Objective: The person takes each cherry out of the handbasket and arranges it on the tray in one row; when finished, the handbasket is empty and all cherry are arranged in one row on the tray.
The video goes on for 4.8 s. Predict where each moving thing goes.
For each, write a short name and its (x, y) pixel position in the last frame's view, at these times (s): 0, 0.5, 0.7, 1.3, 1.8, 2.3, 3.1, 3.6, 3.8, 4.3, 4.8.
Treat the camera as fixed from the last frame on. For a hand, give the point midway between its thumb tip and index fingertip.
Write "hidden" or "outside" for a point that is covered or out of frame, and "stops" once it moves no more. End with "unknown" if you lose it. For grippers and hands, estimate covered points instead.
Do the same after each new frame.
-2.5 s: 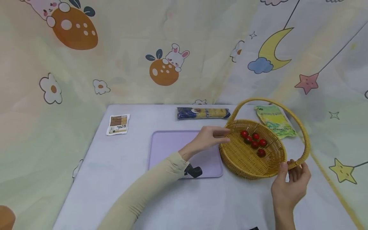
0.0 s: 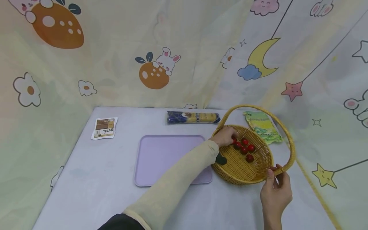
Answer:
red cherry: (235, 140) (235, 138) (237, 139) (232, 138) (202, 139) (178, 142) (145, 155) (143, 157) stops
left hand: (238, 139) (239, 140) (241, 139) (236, 139) (207, 139) (182, 143) (147, 156) (145, 158) (146, 158) (153, 148) (184, 140)

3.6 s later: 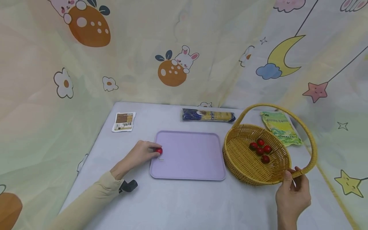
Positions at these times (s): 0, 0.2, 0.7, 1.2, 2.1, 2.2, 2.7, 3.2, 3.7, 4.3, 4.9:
red cherry: (253, 146) (253, 146) (253, 146) (253, 146) (253, 146) (253, 146) (253, 146) (253, 146) (255, 145) (257, 147) (260, 143)
left hand: (161, 152) (162, 152) (170, 143) (200, 137) (251, 137) (255, 137) (262, 138) (262, 140) (260, 143) (260, 148) (263, 145)

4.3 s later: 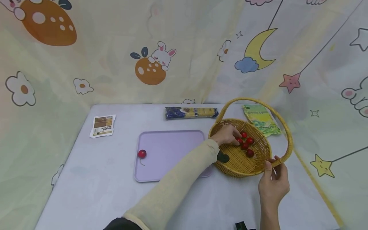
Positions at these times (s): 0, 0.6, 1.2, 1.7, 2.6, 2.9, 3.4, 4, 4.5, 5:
red cherry: (240, 141) (243, 137) (220, 133) (172, 141) (154, 151) (153, 152) stops
left hand: (243, 142) (245, 138) (223, 134) (174, 142) (156, 153) (154, 154) (157, 149) (205, 139) (243, 135) (253, 132)

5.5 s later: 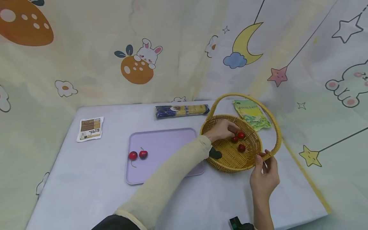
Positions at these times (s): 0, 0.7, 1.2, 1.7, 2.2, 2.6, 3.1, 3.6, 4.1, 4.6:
red cherry: (235, 139) (236, 140) (237, 142) (237, 143) (218, 132) (177, 136) (158, 148) (153, 151) (153, 153) hidden
left hand: (239, 133) (240, 141) (241, 143) (241, 142) (222, 132) (181, 136) (162, 148) (157, 153) (157, 155) (170, 147)

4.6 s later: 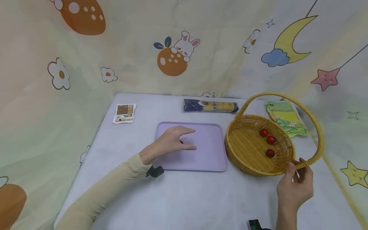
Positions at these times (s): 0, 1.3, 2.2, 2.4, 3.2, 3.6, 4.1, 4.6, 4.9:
red cherry: (264, 133) hidden (266, 132) (266, 133) (255, 134) (231, 132) (205, 135) (195, 138) (192, 139)
left hand: (197, 141) (273, 134) (268, 138) (268, 136) (259, 134) (234, 134) (207, 136) (197, 140) (195, 140)

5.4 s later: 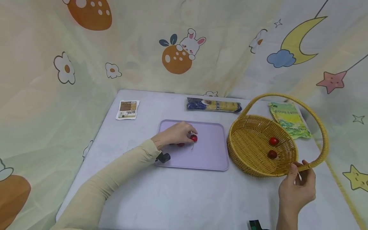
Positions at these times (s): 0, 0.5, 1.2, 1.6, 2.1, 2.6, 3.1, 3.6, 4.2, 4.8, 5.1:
red cherry: (274, 141) (274, 141) (274, 141) (274, 141) (274, 141) (274, 141) (277, 143) (275, 142) (267, 131) (217, 133) (210, 137)
left hand: (197, 139) (224, 129) (269, 135) (273, 134) (278, 137) (278, 140) (280, 143) (281, 145) (271, 133) (221, 136) (213, 140)

